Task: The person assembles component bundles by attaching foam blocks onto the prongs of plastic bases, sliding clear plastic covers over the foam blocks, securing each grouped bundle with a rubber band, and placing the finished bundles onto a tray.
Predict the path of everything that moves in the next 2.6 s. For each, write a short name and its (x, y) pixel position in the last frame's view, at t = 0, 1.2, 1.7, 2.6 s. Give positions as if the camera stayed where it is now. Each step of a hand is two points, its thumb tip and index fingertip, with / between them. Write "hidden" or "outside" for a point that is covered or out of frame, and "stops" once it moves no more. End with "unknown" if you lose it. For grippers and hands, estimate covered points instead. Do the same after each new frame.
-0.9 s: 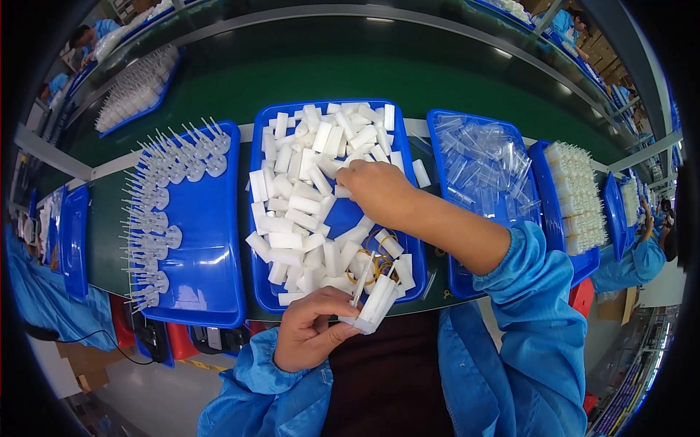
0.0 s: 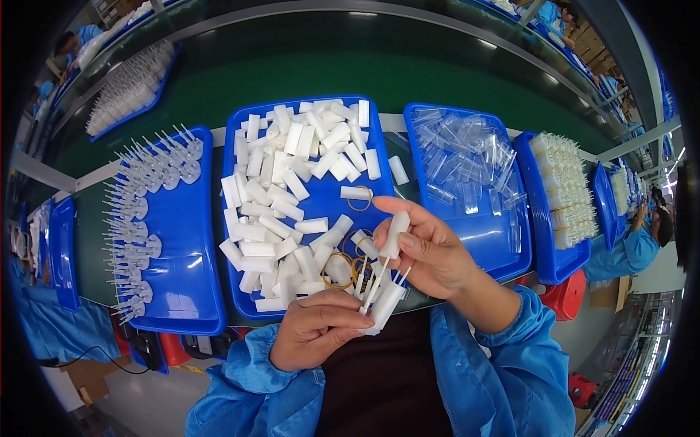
plastic pronged base with foam: (374, 319) (380, 317) (361, 322) (338, 335)
white foam block: (394, 235) (390, 290) (367, 308) (349, 317)
left hand: (363, 333)/(370, 320) (367, 329)/(380, 318) (355, 329)/(352, 311) (335, 352)/(331, 330)
right hand: (402, 237)/(376, 199) (402, 284)/(393, 272) (378, 301)/(372, 291) (333, 219)/(322, 212)

